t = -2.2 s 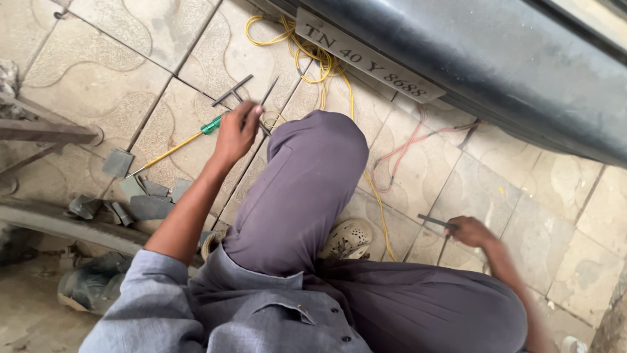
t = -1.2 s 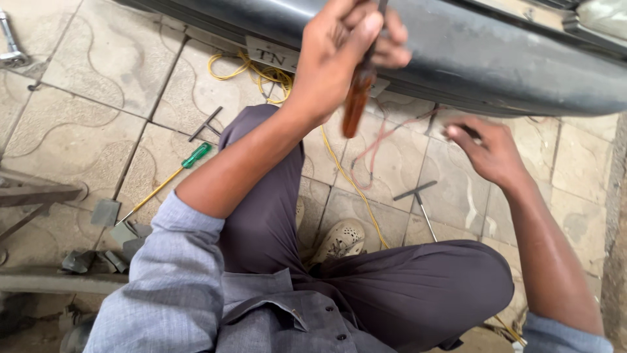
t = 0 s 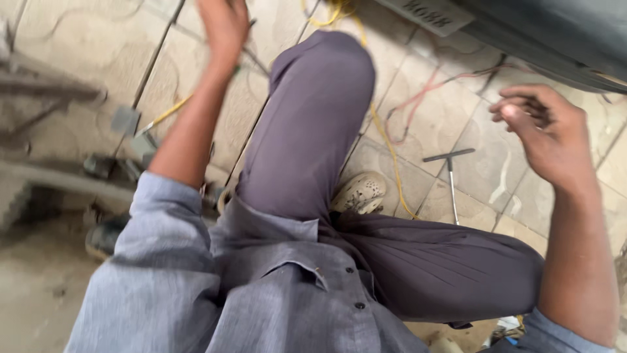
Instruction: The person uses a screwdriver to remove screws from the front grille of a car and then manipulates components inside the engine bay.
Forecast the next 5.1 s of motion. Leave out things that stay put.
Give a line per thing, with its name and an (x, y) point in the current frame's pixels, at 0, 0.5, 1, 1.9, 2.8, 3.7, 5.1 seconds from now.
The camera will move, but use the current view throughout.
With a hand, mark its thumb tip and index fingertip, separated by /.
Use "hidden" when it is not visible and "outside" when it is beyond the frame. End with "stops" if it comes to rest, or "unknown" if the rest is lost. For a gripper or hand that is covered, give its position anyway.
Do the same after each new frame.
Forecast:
green screwdriver handle: (222, 71) (222, 71) outside hidden (531, 42) (538, 63) (583, 209)
yellow-sleeved screwdriver shaft: (165, 116) (165, 116) (238, 126) outside outside outside outside
left hand: (243, 15)/(240, 17) (213, 91)/(206, 70) outside outside (574, 54)/(557, 57) (578, 71)/(540, 83) outside
right hand: (505, 108)/(503, 97) (459, 123)/(457, 106) (462, 103)/(475, 74) outside/(608, 193) outside outside outside

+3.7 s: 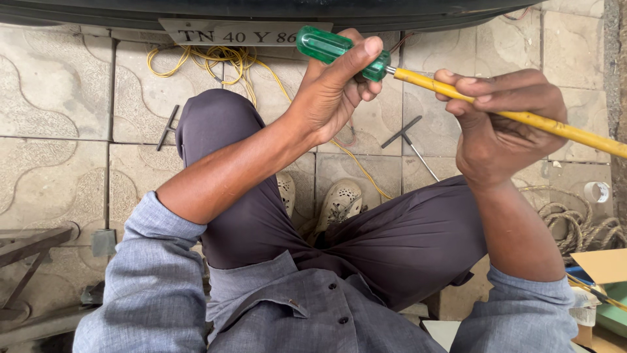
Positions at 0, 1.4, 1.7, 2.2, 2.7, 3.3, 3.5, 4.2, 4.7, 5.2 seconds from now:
green screwdriver handle: (343, 53) (478, 134) (494, 102) (505, 100) (506, 97) (545, 90) (531, 91) (533, 93) (537, 82) (526, 80)
yellow-sleeved screwdriver shaft: (519, 116) outside outside outside outside outside outside outside outside outside
left hand: (369, 46)/(360, 64) outside/(508, 4) outside outside outside outside outside outside outside outside
right hand: (461, 89)/(485, 91) (502, 32)/(521, 2) (485, 66)/(489, 40) (502, 61)/(494, 57) (500, 58)/(493, 53) (581, 46)/(546, 25) (536, 55)/(518, 37) (552, 58)/(534, 39) (533, 57)/(549, 22) (519, 65)/(552, 21)

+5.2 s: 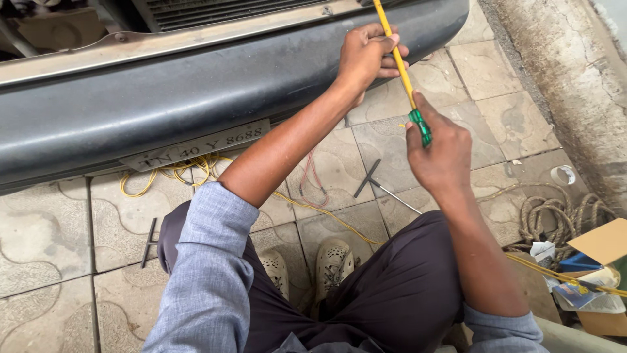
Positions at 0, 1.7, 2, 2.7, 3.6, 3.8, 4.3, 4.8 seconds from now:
green screwdriver handle: (422, 132) (371, 173) (429, 140) (429, 103) (419, 114) (417, 115) (405, 123) (391, 136)
yellow-sleeved screwdriver shaft: (394, 47) hidden (361, 19) (304, 101) (294, 110) (295, 111) (293, 117) (292, 129)
right hand: (411, 125)/(417, 91) (362, 188)/(349, 170) (423, 129)/(424, 109) (409, 114)/(423, 96) (409, 129)/(411, 107) (407, 127)/(411, 108) (400, 134)/(398, 113) (384, 145)/(381, 125)

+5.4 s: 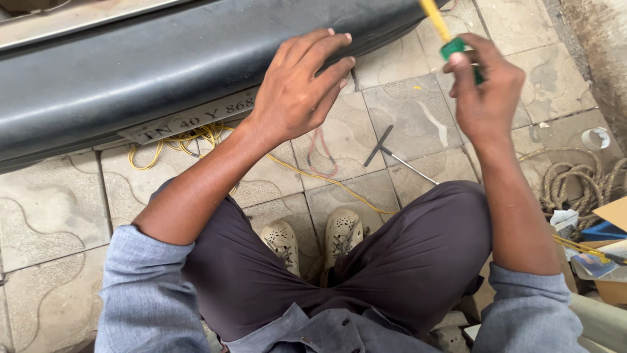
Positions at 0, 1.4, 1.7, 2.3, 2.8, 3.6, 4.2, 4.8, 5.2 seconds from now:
green screwdriver handle: (463, 63) (479, 81) (482, 78) (458, 80) (448, 79) (443, 95) (430, 90) (440, 99) (453, 93)
yellow-sleeved screwdriver shaft: (431, 12) (445, 9) (448, 6) (431, 6) (426, 7) outside outside outside outside
left hand: (340, 81)/(348, 61) (332, 86)/(336, 76) (331, 86)/(337, 76) outside outside outside outside outside outside
right hand: (451, 50)/(454, 36) (489, 53)/(468, 58) (493, 56)/(472, 51) (455, 61)/(444, 31) (430, 73)/(438, 33) (456, 72)/(429, 58) (415, 87)/(434, 54) (440, 84)/(423, 63) (453, 83)/(445, 53)

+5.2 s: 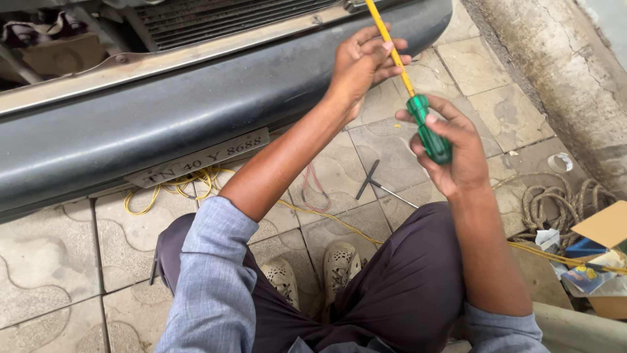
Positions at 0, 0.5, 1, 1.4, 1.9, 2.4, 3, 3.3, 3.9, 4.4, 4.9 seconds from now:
green screwdriver handle: (429, 128) (430, 128) (430, 126) (429, 128) (425, 128) (428, 125) (425, 129) (427, 123) (425, 133) (420, 131) (415, 136)
left hand: (388, 42)/(389, 27) (389, 45)/(390, 32) (391, 50)/(397, 45) (394, 48)/(400, 42) (392, 54)/(391, 38) (394, 57)/(390, 53) (395, 52)/(395, 52) (395, 50)/(396, 55) (391, 56)/(365, 18) (388, 55)/(364, 22) (385, 51)/(381, 42)
right hand: (428, 120)/(418, 98) (425, 118)/(419, 97) (421, 120)/(429, 95) (426, 114)/(417, 98) (423, 120)/(425, 98) (410, 129)/(428, 97) (412, 128)/(435, 97) (417, 119)/(422, 98) (413, 139)/(414, 113) (407, 137)/(407, 110) (404, 139)/(420, 107)

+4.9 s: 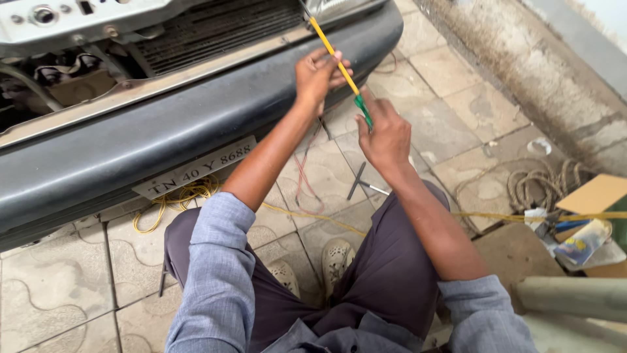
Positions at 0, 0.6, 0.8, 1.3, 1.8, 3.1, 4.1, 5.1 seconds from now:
green screwdriver handle: (364, 113) (375, 116) (369, 110) (371, 111) (368, 119) (369, 116) (372, 115) (222, 200)
yellow-sleeved screwdriver shaft: (330, 49) (331, 45) (330, 43) (327, 43) (325, 43) (324, 42) (320, 50) (168, 134)
left hand: (338, 53)/(336, 47) (339, 55)/(341, 51) (346, 58)/(348, 62) (343, 59)/(347, 61) (340, 59)/(345, 57) (344, 62)/(345, 52) (337, 61)/(338, 53) (154, 125)/(155, 105)
right hand: (357, 117)/(363, 88) (372, 105)/(363, 99) (363, 115)/(371, 91) (358, 115)/(372, 94) (366, 105)/(359, 99) (374, 102)/(371, 95) (363, 119)/(371, 94) (219, 205)/(212, 193)

